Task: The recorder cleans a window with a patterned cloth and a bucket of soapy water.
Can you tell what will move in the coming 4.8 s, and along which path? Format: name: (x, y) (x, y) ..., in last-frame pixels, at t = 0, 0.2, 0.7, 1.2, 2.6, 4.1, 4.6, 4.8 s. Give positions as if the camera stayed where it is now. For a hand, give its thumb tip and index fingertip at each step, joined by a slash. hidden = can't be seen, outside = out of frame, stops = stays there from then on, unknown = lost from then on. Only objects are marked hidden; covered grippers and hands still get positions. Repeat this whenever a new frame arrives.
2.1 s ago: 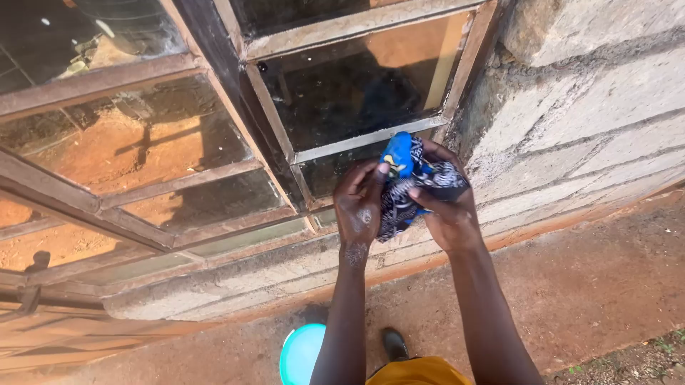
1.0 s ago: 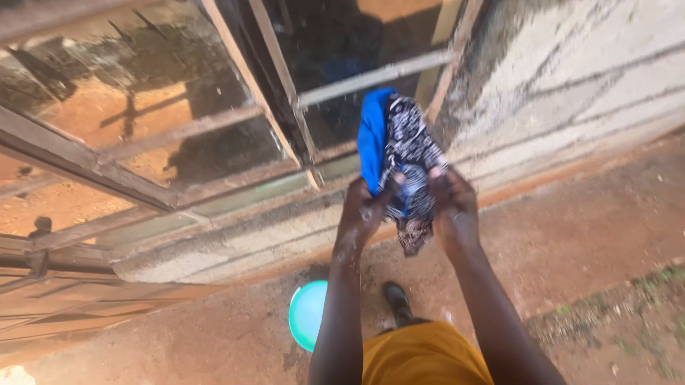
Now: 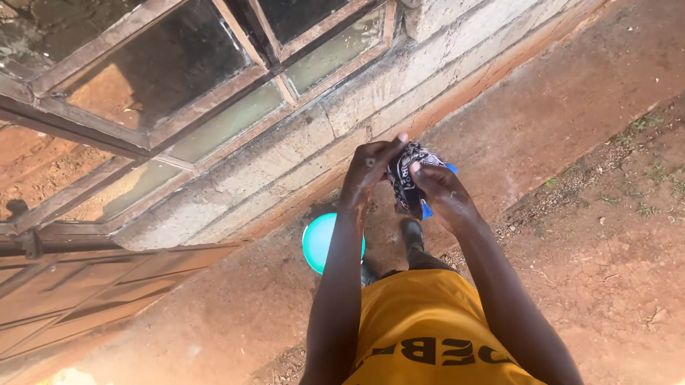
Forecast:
blue and black patterned cloth: (412, 176) (418, 185) (442, 165) (414, 159) (423, 148) (439, 159) (440, 125) (441, 126)
left hand: (402, 137)/(403, 159) (406, 148)/(400, 169) (408, 129)/(413, 149) (375, 118)/(385, 128) (430, 149)/(418, 121) (412, 149)/(396, 128) (367, 129)/(371, 103) (403, 178)/(403, 146)
right hand: (414, 169)/(405, 178) (423, 164)/(415, 173) (428, 156)/(424, 164) (433, 156)/(425, 159) (448, 142)/(453, 120) (485, 120)/(481, 117) (510, 128)/(510, 119) (487, 92)/(491, 84)

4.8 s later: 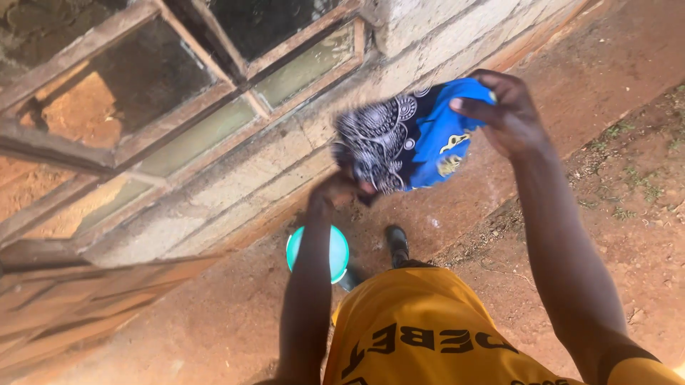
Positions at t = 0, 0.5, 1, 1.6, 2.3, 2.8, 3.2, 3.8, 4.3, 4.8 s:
blue and black patterned cloth: (412, 139) (415, 193) (423, 158) (416, 177) (409, 168) (410, 166) (407, 165) (403, 155) (414, 162) (429, 173)
left hand: (376, 188)/(377, 157) (388, 168)/(390, 147) (365, 168)/(370, 153) (372, 168)/(367, 159) (343, 145)/(337, 141) (360, 165)/(362, 145) (355, 170)/(353, 147) (339, 152)/(342, 150) (417, 170)/(417, 149) (400, 170)/(378, 144)
right hand: (454, 107)/(458, 100) (450, 155)/(421, 171) (477, 152)/(476, 131) (452, 157)/(448, 151) (466, 148)/(467, 150) (467, 146)/(464, 142) (458, 155)/(462, 135) (472, 148)/(474, 142) (415, 166)/(412, 158) (433, 168)/(430, 155)

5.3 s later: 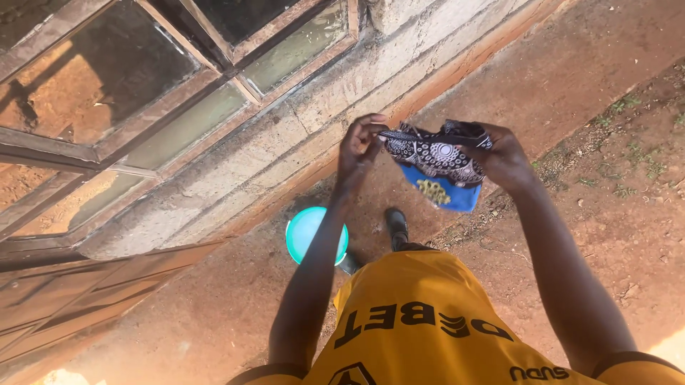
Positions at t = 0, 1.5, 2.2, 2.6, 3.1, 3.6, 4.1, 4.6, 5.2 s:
blue and black patterned cloth: (439, 163) (444, 194) (405, 139) (405, 153) (414, 156) (418, 139) (422, 151) (393, 166) (437, 159)
left hand: (382, 138)/(381, 117) (412, 186)/(427, 166) (422, 167)/(416, 160) (403, 164)/(389, 157) (340, 162)/(334, 157) (321, 168)/(318, 158) (319, 184)/(319, 175) (362, 191)/(353, 157) (418, 161)/(415, 151)
right hand: (461, 150)/(453, 134) (469, 191)/(446, 169) (416, 168)/(423, 160) (427, 156)/(430, 156) (492, 127)/(498, 130) (508, 121)/(512, 113) (506, 124)/(511, 102) (445, 155)/(439, 145) (467, 136)/(466, 127)

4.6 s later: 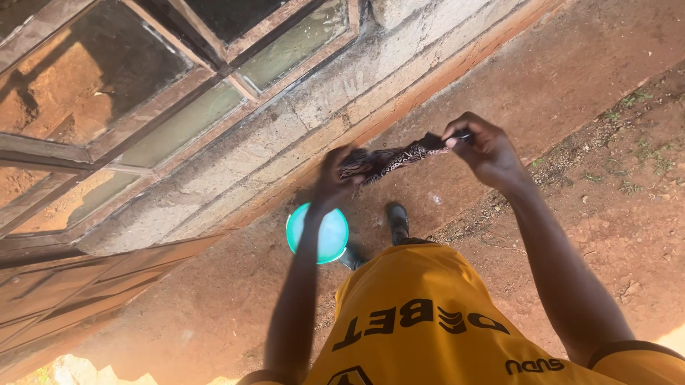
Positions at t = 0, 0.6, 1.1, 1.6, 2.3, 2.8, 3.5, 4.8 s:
blue and black patterned cloth: (396, 158) (441, 151) (407, 162) (405, 165) (386, 117) (395, 149) (377, 149) (383, 167)
left hand: (364, 183)/(355, 148) (422, 154)/(419, 143) (404, 145)/(395, 151) (386, 128)/(386, 124) (377, 151)/(369, 138) (392, 131)/(392, 122) (353, 115)/(346, 133) (358, 154)/(359, 153)
right hand: (449, 147)/(444, 137) (473, 128)/(473, 119) (414, 147)/(420, 151) (405, 150)/(403, 165) (449, 104)/(448, 101) (400, 164)/(405, 145) (373, 170)/(366, 167) (386, 161)/(390, 162)

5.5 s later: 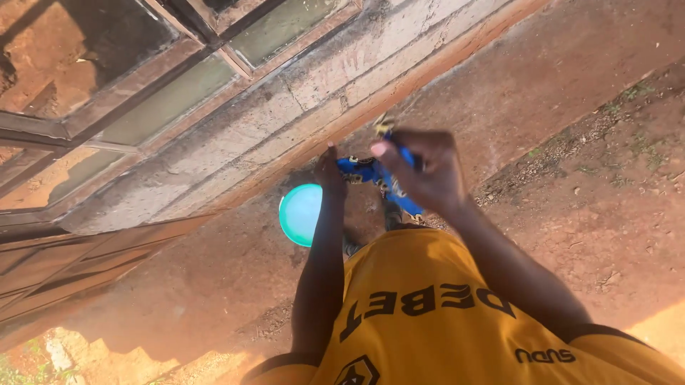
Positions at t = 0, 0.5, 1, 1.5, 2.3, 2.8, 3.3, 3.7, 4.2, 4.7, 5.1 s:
blue and black patterned cloth: (383, 173) (420, 118) (430, 137) (428, 110) (410, 117) (424, 89) (431, 118) (402, 128) (393, 94) (392, 106) (381, 127)
left hand: (329, 147)/(335, 150) (423, 210)/(425, 154) (407, 112)/(410, 127) (413, 107)/(416, 119) (366, 105)/(377, 114) (390, 136)/(396, 125) (375, 147)/(376, 126) (343, 121)/(350, 116) (344, 111)/(338, 90) (344, 102)/(335, 87) (337, 109)/(317, 109)
right hand: (377, 148)/(379, 161) (450, 71)/(433, 87) (452, 112)/(461, 102) (417, 154)/(427, 145) (462, 96)/(464, 100) (479, 80)/(480, 56) (465, 116)/(487, 56) (462, 109)/(463, 72) (457, 91)/(472, 44) (435, 95)/(450, 66) (422, 102)/(432, 75)

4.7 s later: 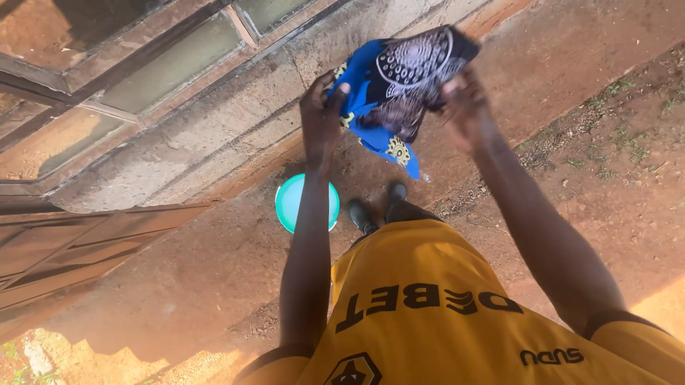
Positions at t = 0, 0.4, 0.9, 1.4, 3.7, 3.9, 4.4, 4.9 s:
blue and black patterned cloth: (396, 91) (384, 113) (393, 116) (405, 80) (457, 106) (462, 118) (407, 163) (412, 132)
left hand: (346, 86)/(336, 70) (338, 94)/(316, 94) (345, 117)/(342, 102) (343, 93)/(345, 73) (324, 77)/(339, 70) (342, 82)/(367, 82) (352, 121)/(388, 136) (363, 131)/(358, 131)
right hand: (442, 79)/(458, 48) (427, 87)/(439, 58) (451, 98)/(437, 80) (490, 51)/(485, 39) (645, 62)/(639, 55) (575, 14)/(553, 17) (458, 124)/(445, 131) (468, 125)/(462, 127)

